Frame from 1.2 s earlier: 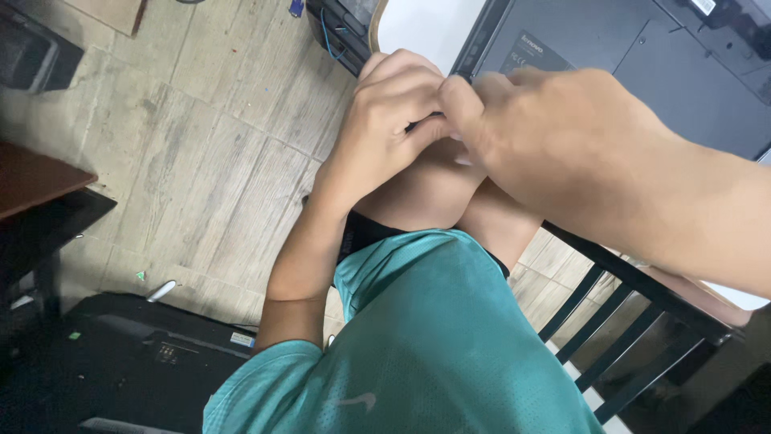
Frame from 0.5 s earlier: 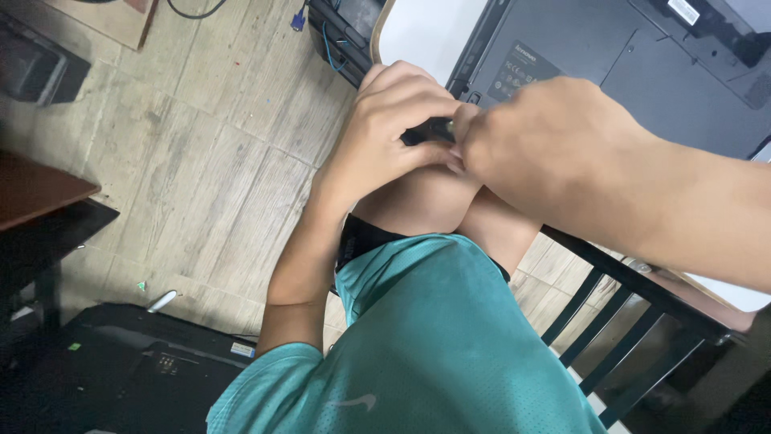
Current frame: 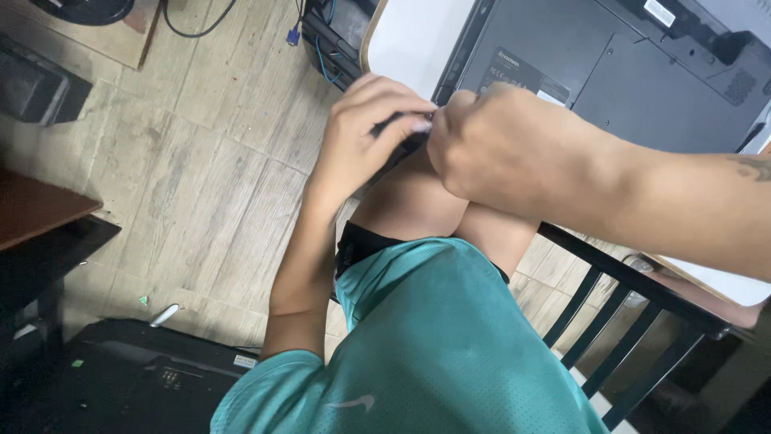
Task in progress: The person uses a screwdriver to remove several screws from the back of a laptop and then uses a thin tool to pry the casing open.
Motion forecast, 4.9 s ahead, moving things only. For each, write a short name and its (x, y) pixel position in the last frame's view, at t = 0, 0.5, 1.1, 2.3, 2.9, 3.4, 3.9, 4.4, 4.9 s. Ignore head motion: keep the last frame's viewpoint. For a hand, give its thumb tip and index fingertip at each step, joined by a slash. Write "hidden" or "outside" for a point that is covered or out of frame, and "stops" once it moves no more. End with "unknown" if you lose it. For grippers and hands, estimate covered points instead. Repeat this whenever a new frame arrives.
green and black precision screwdriver: (445, 128) (448, 126) hidden (653, 126) (637, 164) (653, 150) (645, 182) (592, 194) (530, 162)
left hand: (420, 115)/(424, 114) (422, 132)/(427, 160) (420, 134)/(423, 159) outside unknown
right hand: (484, 131)/(483, 153) (502, 148)/(503, 171) (506, 139)/(497, 153) (656, 133)/(649, 120) (633, 171)/(636, 154) (649, 158)/(658, 137) (626, 185)/(640, 157) (581, 200)/(584, 174) (528, 174)/(519, 150)

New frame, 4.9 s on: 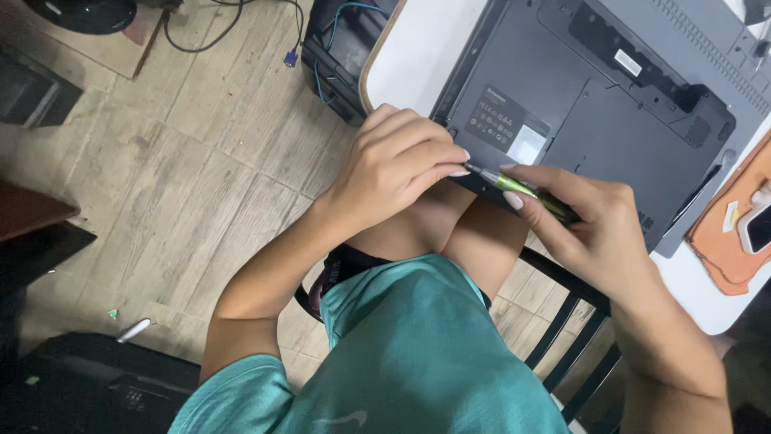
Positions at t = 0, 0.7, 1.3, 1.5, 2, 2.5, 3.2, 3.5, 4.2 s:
green and black precision screwdriver: (518, 188) (471, 124) (487, 126) (484, 123) (473, 122) (468, 121) (470, 123) (467, 126) hidden
left hand: (464, 158)/(462, 157) (425, 122)/(433, 119) (418, 129)/(451, 119) (410, 130)/(452, 113) (405, 128)/(442, 107) (406, 125)/(439, 113) (405, 132)/(442, 111) (403, 131)/(437, 111) (468, 136)/(453, 118)
right hand: (516, 199)/(508, 177) (472, 126)/(491, 126) (485, 128)/(530, 132) (488, 118)/(530, 131) (474, 125)/(524, 133) (473, 122)/(533, 135) (475, 130)/(526, 134) (491, 140)/(511, 127) (505, 133)/(497, 131)

